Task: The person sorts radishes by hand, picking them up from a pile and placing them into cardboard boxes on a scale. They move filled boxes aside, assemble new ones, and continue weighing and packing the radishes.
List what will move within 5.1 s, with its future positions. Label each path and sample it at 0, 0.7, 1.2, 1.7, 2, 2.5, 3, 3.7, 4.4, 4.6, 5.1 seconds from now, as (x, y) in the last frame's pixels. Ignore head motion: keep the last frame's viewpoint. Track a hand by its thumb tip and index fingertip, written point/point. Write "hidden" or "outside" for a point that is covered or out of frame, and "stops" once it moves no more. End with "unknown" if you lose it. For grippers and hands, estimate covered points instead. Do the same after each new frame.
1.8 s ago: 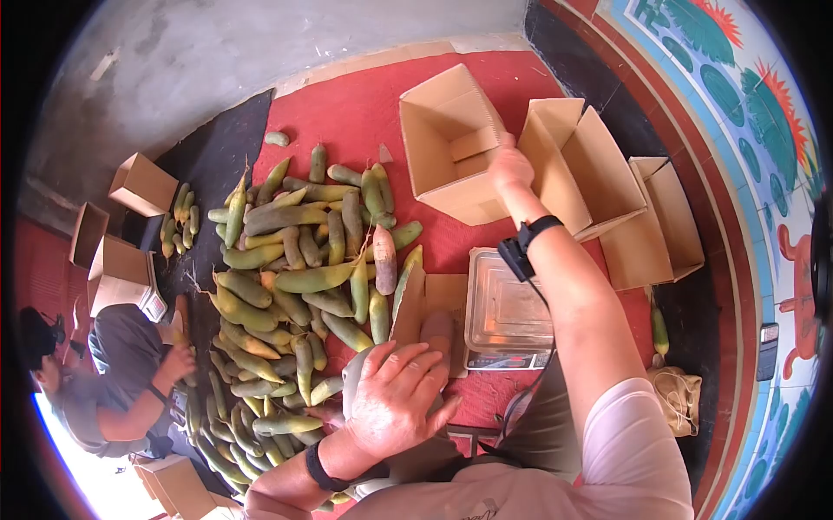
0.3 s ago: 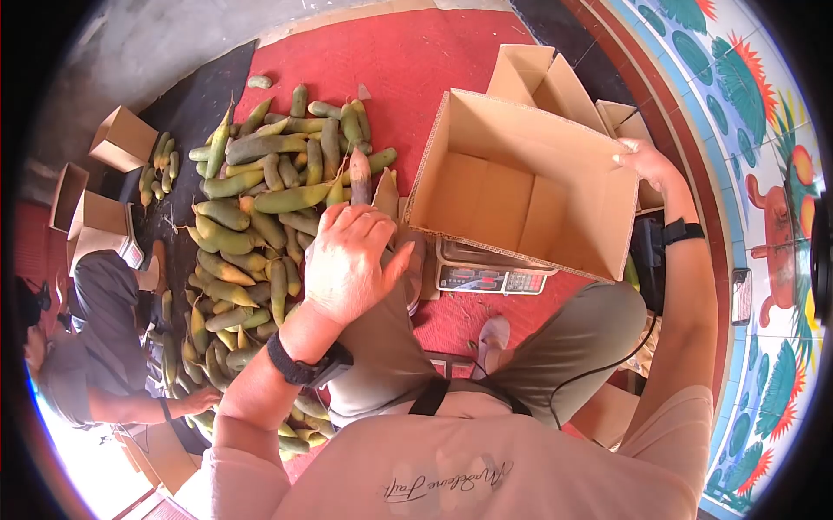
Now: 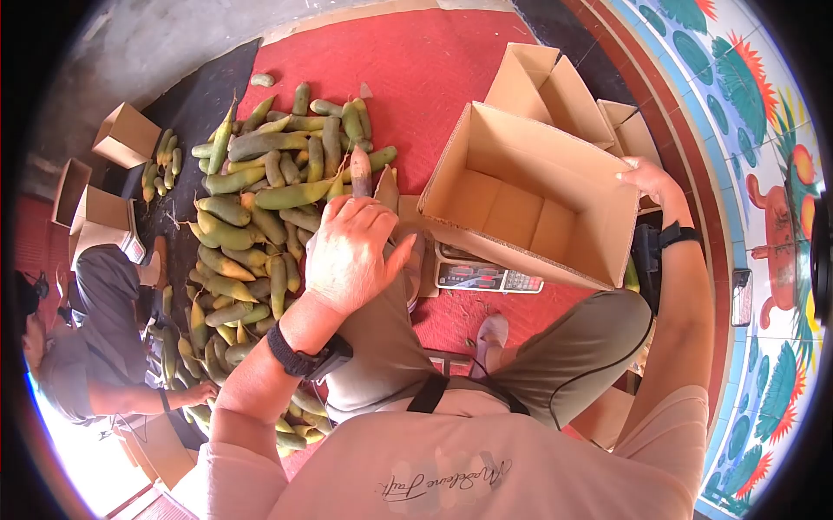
right hand: (618, 177)/(613, 167) (617, 175)/(623, 149) (624, 209)/(620, 182) (626, 203)/(622, 175) (620, 204)/(621, 176) (642, 217)/(645, 197) (655, 299)/(656, 283) (643, 297)/(644, 288) (639, 294)/(640, 286) stops

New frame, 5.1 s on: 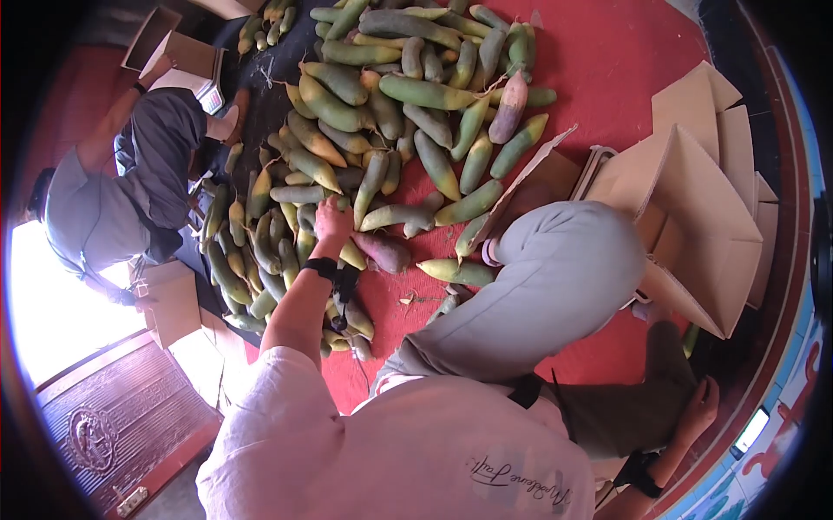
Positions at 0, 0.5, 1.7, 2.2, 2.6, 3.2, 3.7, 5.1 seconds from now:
long green radish with pale tip: (332, 105) (327, 106) (406, 167) (577, 470) (616, 452) (726, 294) (663, 240) (642, 236)
curved gray-green radish: (394, 216) (394, 216) (394, 216) (394, 216) (394, 216) (394, 216) (394, 216) (411, 216)
left hand: (348, 208)/(338, 196) (354, 123)/(343, 134) (371, 230)/(402, 217) (517, 449)/(543, 396) (590, 404)/(597, 367) (596, 325)/(617, 314) (606, 331)/(623, 326) (410, 212)/(408, 210)
right hand: (706, 383)/(710, 378) (705, 386)/(708, 381) (702, 387)/(708, 376) (649, 455)/(685, 454) (633, 440)/(676, 422) (730, 319)/(745, 321) (682, 255)/(691, 254) (714, 398)/(717, 393)

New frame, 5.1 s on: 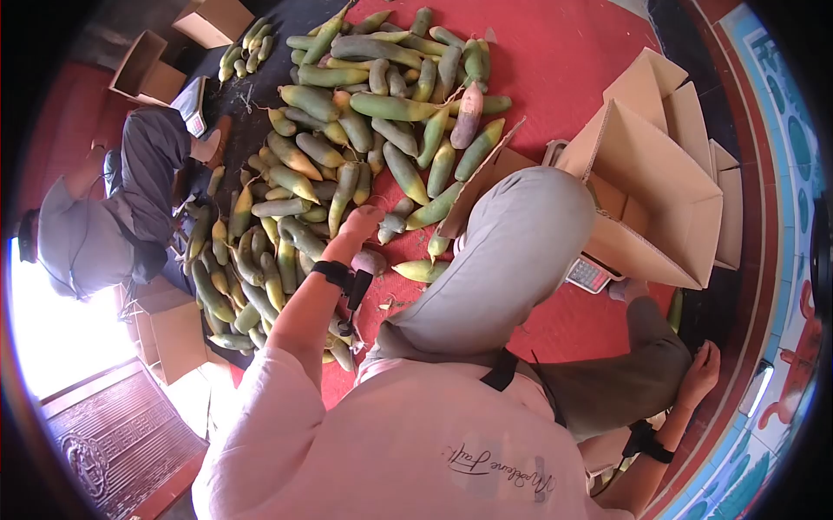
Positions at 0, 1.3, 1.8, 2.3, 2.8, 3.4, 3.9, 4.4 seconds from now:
thick green and yellow radish: (420, 270) (420, 270) (440, 271) (416, 273) (377, 209) (581, 352) (697, 243) (665, 220)
left hand: (382, 213)/(381, 213) (399, 213)/(397, 213) (414, 286)/(407, 274) (403, 287)/(384, 284) (349, 250)/(343, 266) (525, 363)/(519, 348) (536, 292)/(546, 310) (537, 295)/(547, 314)
right hand: (706, 347)/(708, 342) (702, 348)/(704, 346) (702, 348)/(704, 346) (702, 351)/(703, 349) (705, 344)/(707, 338) (628, 377)/(637, 322) (713, 255)/(730, 243) (651, 239)/(657, 230)

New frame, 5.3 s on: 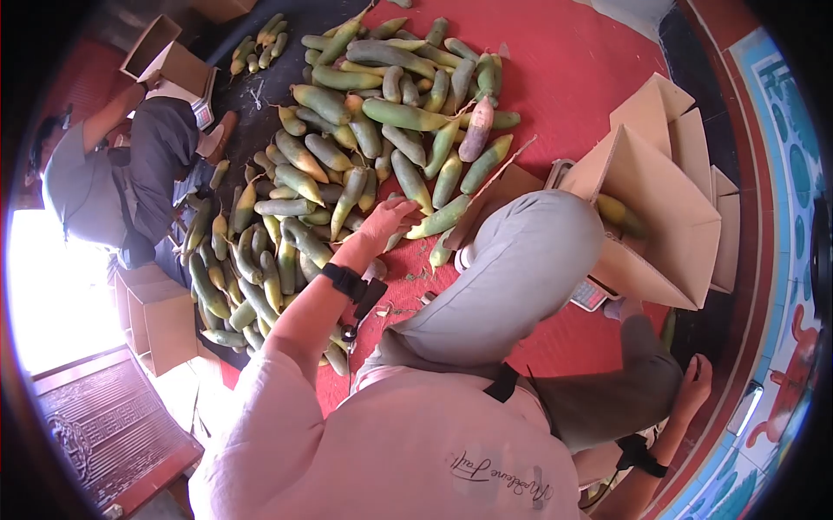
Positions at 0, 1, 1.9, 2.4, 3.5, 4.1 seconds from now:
light green radish: (440, 217) (445, 219) (435, 182) (581, 326) hidden (619, 237)
left hand: (414, 201)/(422, 206) (437, 239)/(421, 218) (425, 220)/(424, 202) (569, 332)/(571, 319) (549, 280)/(558, 294) (394, 192)/(405, 195)
right hand: (697, 360)/(700, 356) (697, 362)/(695, 361) (694, 353)/(698, 345) (606, 365)/(639, 323) (678, 259)/(679, 253) (692, 363)/(697, 356)

